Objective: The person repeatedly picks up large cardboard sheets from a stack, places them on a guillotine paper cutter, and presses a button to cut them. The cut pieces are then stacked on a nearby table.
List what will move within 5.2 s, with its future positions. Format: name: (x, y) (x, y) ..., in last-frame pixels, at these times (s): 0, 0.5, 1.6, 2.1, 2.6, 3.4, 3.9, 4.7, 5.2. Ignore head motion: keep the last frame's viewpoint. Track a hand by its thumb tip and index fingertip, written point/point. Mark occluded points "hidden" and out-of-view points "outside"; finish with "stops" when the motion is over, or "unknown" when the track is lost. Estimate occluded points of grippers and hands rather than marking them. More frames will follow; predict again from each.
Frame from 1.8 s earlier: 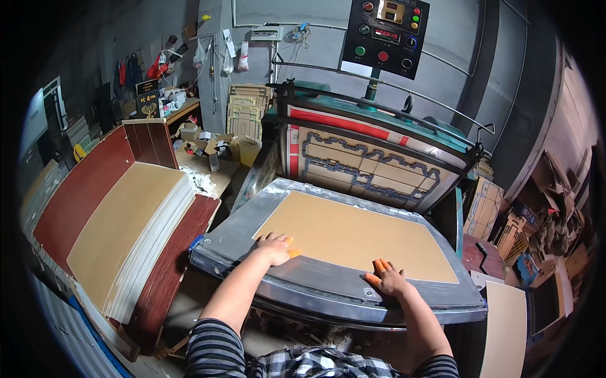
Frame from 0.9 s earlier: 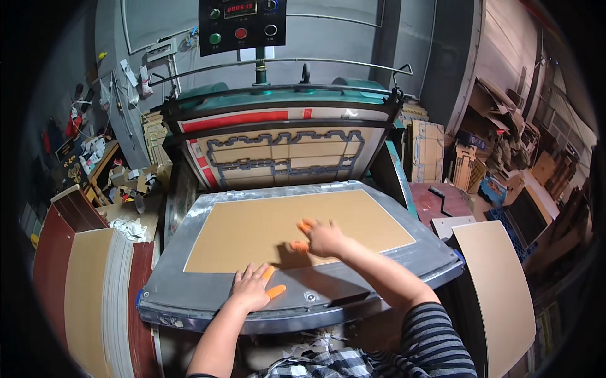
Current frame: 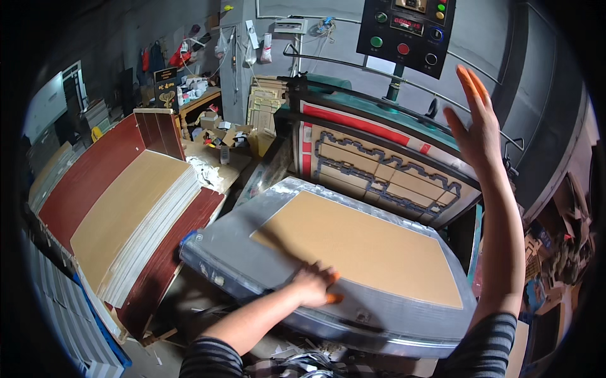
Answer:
large tan cardboard sheet: (358, 246) hidden hidden (355, 248) (329, 291) (121, 218) stops
large tan cardboard sheet: (518, 348) (518, 348) (518, 348) (518, 348) (518, 348) (518, 348) (518, 348) outside (527, 325)
left hand: (341, 298)/(334, 274) (381, 190)/(382, 176) (385, 242)/(389, 220) (312, 275)/(299, 250) (258, 315)/(266, 303) (92, 283)/(90, 272) (119, 267)/(117, 258) (292, 241)/(306, 219) (315, 284)/(328, 267)
right hand: (451, 107)/(460, 74) (486, 346)/(502, 332) (441, 343)/(447, 337) (416, 362)/(423, 356) (389, 344)/(386, 327) (139, 250)/(131, 237) (319, 373)/(317, 365) outside (507, 365)/(516, 352)

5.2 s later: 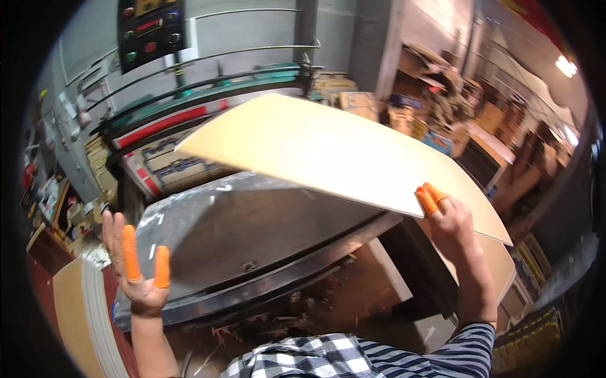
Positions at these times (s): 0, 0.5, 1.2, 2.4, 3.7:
large tan cardboard sheet: (346, 156) (238, 231) (219, 213) (216, 213) hidden
left hand: (155, 249)/(131, 223) (202, 276)/(194, 264) (197, 261)/(180, 250) (242, 261)/(224, 245) (213, 202)/(209, 193)
right hand: (426, 209)/(420, 193) (293, 266)/(294, 239) (250, 244)/(257, 227) (199, 51)/(193, 33) (340, 188)/(339, 168)

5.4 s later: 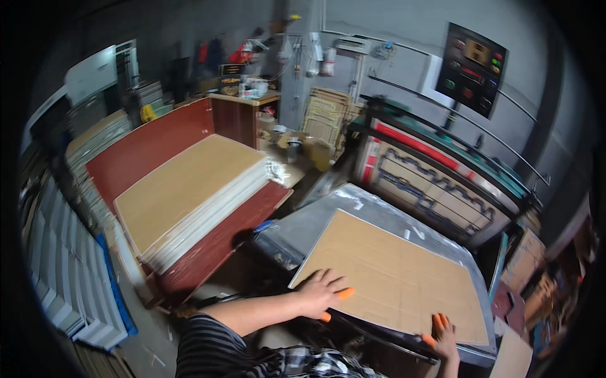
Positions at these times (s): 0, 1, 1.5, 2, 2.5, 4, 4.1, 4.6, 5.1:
large tan cardboard sheet: (396, 279) (181, 184) (185, 197) (176, 200) (177, 198) (224, 178) stops
large tan cardboard sheet: (512, 355) hidden hidden hidden hidden outside outside hidden (514, 320)
left hand: (330, 314)/(348, 289) (126, 232)/(126, 226) (130, 234)/(131, 227) (125, 248)/(123, 233) (141, 247)/(140, 240) (238, 195)/(224, 172) (275, 190)/(274, 169) (402, 245)/(412, 225) (412, 251)/(428, 222)
right hand: (420, 338)/(436, 317) (217, 216)/(210, 202) (233, 247)/(240, 243) (225, 194)/(235, 183) (233, 186)/(237, 185) (487, 372)/(498, 376) outside unknown

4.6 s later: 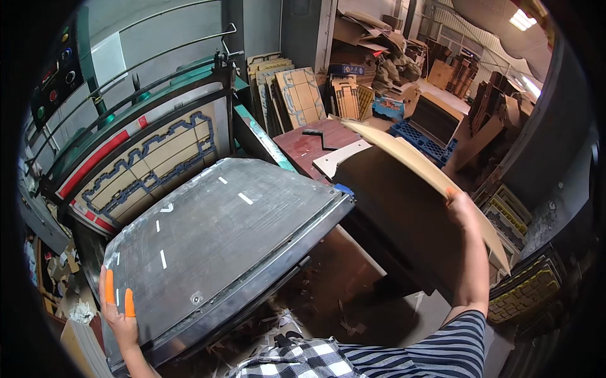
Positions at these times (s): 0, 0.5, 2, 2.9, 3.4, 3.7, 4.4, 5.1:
large tan cardboard sheet: (431, 180) (278, 209) (163, 250) (162, 245) (167, 244) (167, 244) (149, 240) (149, 240)
left hand: (125, 293)/(109, 272) (109, 324)/(78, 305) (161, 316)/(148, 303) (150, 296)/(137, 285) (157, 302)/(143, 290) (183, 305)/(166, 288) (193, 297)/(178, 283) (155, 267)/(152, 258)
right hand: (446, 194)/(445, 199) (303, 257)/(294, 235) (204, 262)/(204, 245) (204, 259)/(203, 242) (202, 261)/(201, 245) (199, 259)/(202, 245) (98, 88)/(91, 64) (98, 179)/(71, 143)

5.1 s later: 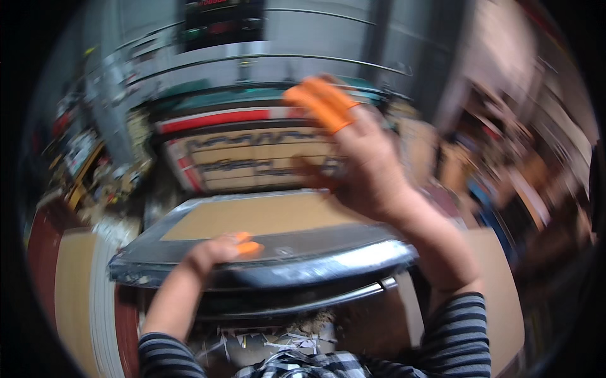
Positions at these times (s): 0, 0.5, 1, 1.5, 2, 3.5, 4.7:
large tan cardboard sheet: (265, 215) hidden hidden hidden (280, 253) hidden (68, 335)
left hand: (252, 250)/(249, 238) (304, 250)/(308, 235) (310, 327)/(310, 316) (273, 353)/(249, 324) (248, 272)/(230, 248) unknown
right hand: (304, 163)/(299, 103) (358, 352)/(359, 341) (336, 350)/(334, 339) (361, 347)/(366, 335) (383, 318)/(389, 303) (93, 307)/(82, 297) (370, 344)/(370, 334)

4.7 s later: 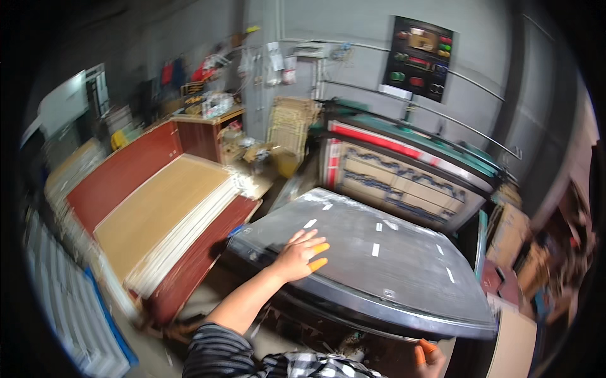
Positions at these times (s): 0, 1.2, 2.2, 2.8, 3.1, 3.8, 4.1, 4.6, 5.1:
large tan cardboard sheet: (161, 213) (144, 216) (140, 199) (286, 202) stops
large tan cardboard sheet: (513, 345) (513, 345) (513, 345) (513, 345) (507, 373) outside (503, 377) (509, 375) (552, 276)
left hand: (324, 261)/(325, 247) (130, 272)/(118, 266) (128, 276)/(116, 272) (157, 254)/(146, 241) (252, 205)/(245, 185) (351, 250)/(363, 228) (335, 257)/(344, 234) (346, 271)/(355, 249) (342, 261)/(353, 240)
right hand: (417, 349)/(423, 341) (233, 188)/(238, 190) (214, 202)/(219, 198) (413, 227)/(422, 216) (482, 366)/(506, 364) outside outside (491, 377)/(499, 377) (549, 329)/(553, 322)

